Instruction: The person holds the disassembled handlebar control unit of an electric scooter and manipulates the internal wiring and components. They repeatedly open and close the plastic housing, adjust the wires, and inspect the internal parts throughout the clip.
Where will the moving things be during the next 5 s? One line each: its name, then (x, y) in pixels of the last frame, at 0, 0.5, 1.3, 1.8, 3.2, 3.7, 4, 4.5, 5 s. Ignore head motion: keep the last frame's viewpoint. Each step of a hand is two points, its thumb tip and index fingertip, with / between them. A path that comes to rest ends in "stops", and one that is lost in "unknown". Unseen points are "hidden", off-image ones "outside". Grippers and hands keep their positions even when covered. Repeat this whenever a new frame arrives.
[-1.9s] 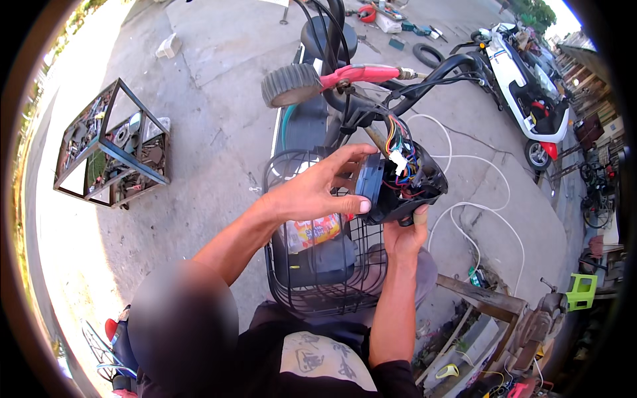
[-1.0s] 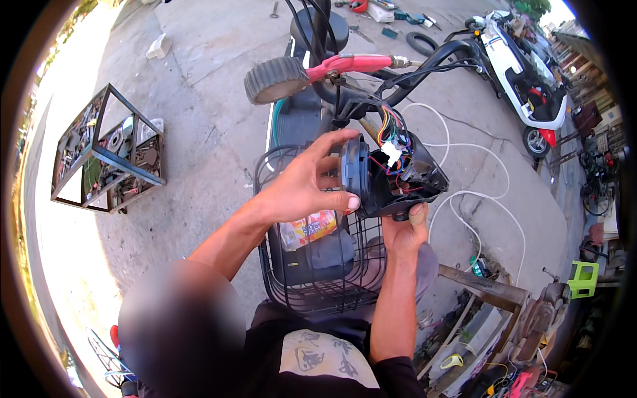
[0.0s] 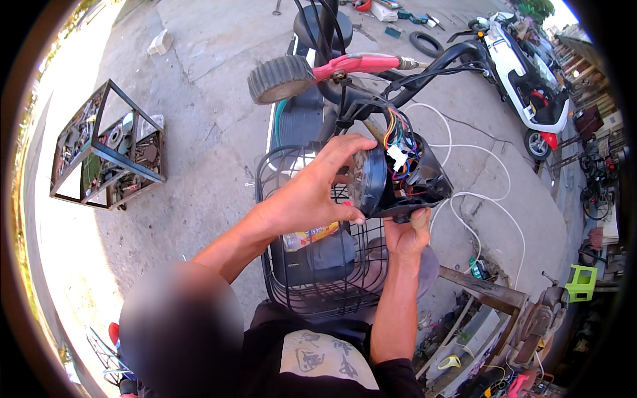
left hand: (361, 220)/(376, 143) (360, 213)/(373, 146) (358, 223)/(384, 163) (353, 218)/(370, 159) (352, 223)/(366, 156) (353, 218)/(370, 155) (357, 220)/(370, 153) (360, 226)/(370, 163) (374, 228)/(359, 159)
right hand: (424, 214)/(415, 178) (415, 212)/(418, 178) (432, 223)/(422, 181) (418, 237)/(419, 186) (410, 252)/(418, 196) (427, 239)/(417, 194) (431, 225)/(417, 186) (421, 227)/(418, 181) (425, 235)/(423, 178)

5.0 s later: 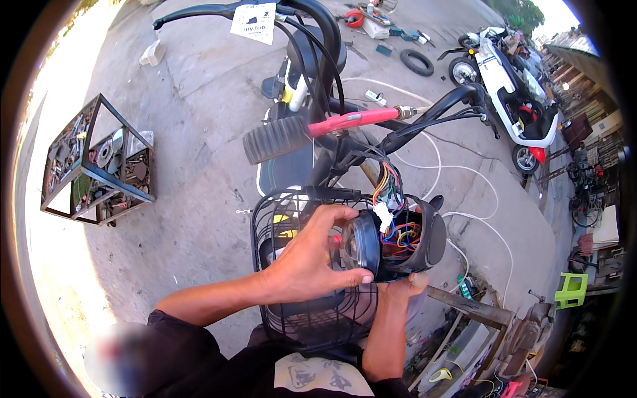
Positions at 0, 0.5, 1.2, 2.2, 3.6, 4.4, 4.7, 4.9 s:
black scooter headlight and dashboard unit with wiring: (394, 238) (396, 260) (386, 259) (389, 246) (386, 238) stops
left hand: (365, 278)/(353, 211) (360, 304)/(356, 236) (348, 295)/(333, 221) (354, 288)/(341, 220) (354, 278)/(341, 216) (357, 273)/(339, 212) (356, 263)/(338, 207) (351, 251)/(342, 212)
right hand: (413, 278)/(413, 223) (418, 286)/(416, 236) (422, 282)/(415, 235) (422, 279)/(416, 231) (401, 273)/(405, 224) (405, 268)/(405, 221) (409, 285)/(399, 224) (400, 297)/(394, 223)

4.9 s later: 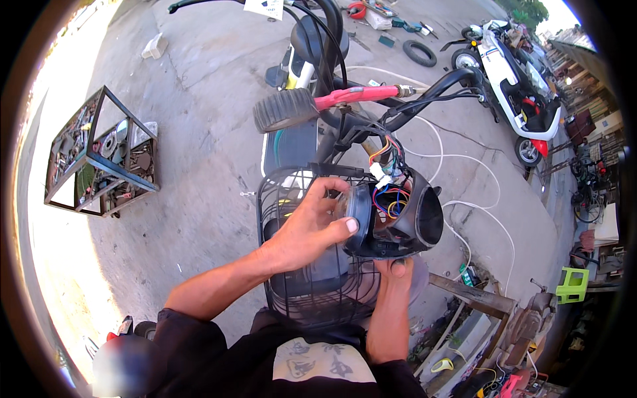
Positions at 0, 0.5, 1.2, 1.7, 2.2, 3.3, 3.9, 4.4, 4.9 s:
black scooter headlight and dashboard unit with wiring: (390, 214) (400, 208) (399, 209) (399, 209) (398, 211) (396, 213) (386, 215) (377, 212) (390, 212)
left hand: (354, 223)/(345, 188) (367, 235)/(370, 187) (369, 252)/(386, 188) (368, 258)/(390, 196) (372, 259)/(386, 194) (364, 261)/(382, 194) (353, 252)/(373, 198) (340, 254)/(356, 198) (351, 257)/(370, 200)
right hand: (403, 272)/(395, 200) (402, 245)/(400, 195) (425, 236)/(395, 189) (429, 237)/(404, 190) (430, 239)/(408, 189) (426, 240)/(398, 189) (463, 278)/(459, 258) unknown

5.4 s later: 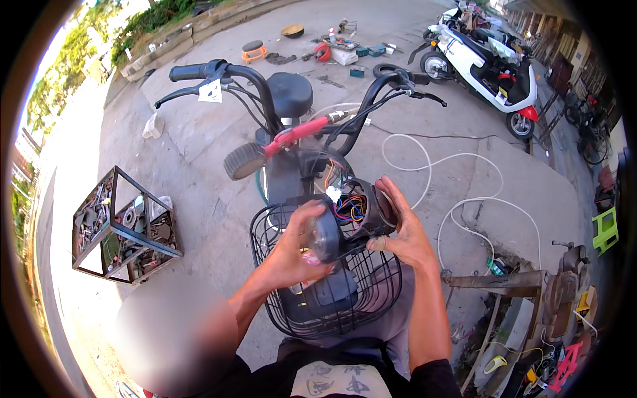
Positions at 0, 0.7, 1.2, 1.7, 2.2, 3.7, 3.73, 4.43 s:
black scooter headlight and dashboard unit with wiring: (350, 218) (363, 210) (358, 215) (360, 211) (358, 212) stops
left hand: (331, 268)/(322, 209) (336, 258)/(334, 198) (334, 260)/(332, 203) (337, 260)/(332, 198) (336, 252)/(336, 201) (334, 214)/(330, 193) (334, 214)/(330, 193) (329, 202)/(332, 192)
right hand: (365, 247)/(383, 180) (381, 217)/(396, 170) (375, 224)/(412, 185) (380, 230)/(371, 203) (383, 231)/(370, 202) (369, 250)/(398, 173) (367, 249)/(392, 173) (371, 238)/(386, 161)

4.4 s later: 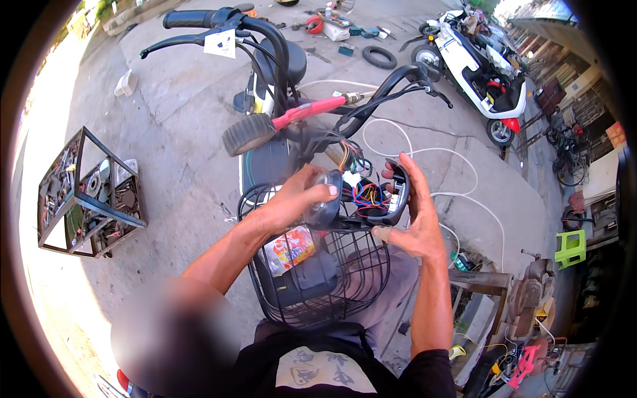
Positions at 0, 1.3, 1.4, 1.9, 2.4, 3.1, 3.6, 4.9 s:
black scooter headlight and dashboard unit with wiring: (358, 201) (354, 206) (355, 206) (355, 209) (352, 208) (352, 207) (350, 208) (345, 207)
right hand: (375, 232)/(401, 156) (380, 189)/(371, 185) (383, 197)/(370, 191) (393, 211)/(380, 189) (387, 211)/(382, 197) (390, 208)/(389, 201) (392, 238)/(397, 229) (376, 206)/(364, 194)

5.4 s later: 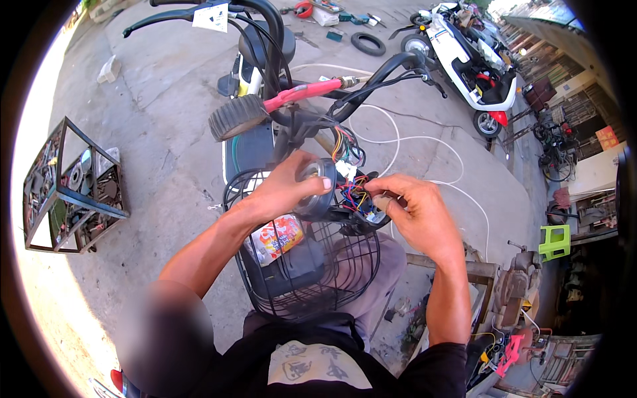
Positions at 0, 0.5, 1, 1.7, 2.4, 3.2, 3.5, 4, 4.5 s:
black scooter headlight and dashboard unit with wiring: (345, 196) (348, 193) (350, 176) (362, 170) (359, 167) (360, 162) stops
left hand: (325, 184)/(315, 164) (321, 181)/(314, 162) (312, 165)/(313, 157) (333, 183)/(320, 162) (338, 194)/(322, 165) (327, 161)/(362, 140) (333, 160)/(357, 139) (332, 163)/(340, 151) (344, 168)/(348, 152)
right hand: (384, 201)/(373, 186) (372, 176)/(366, 168) (379, 234)/(389, 220) (339, 199)/(343, 182) (341, 199)/(348, 176) (340, 196)/(343, 168) (338, 194)/(340, 167) (340, 189)/(337, 166) (333, 194)/(335, 169)

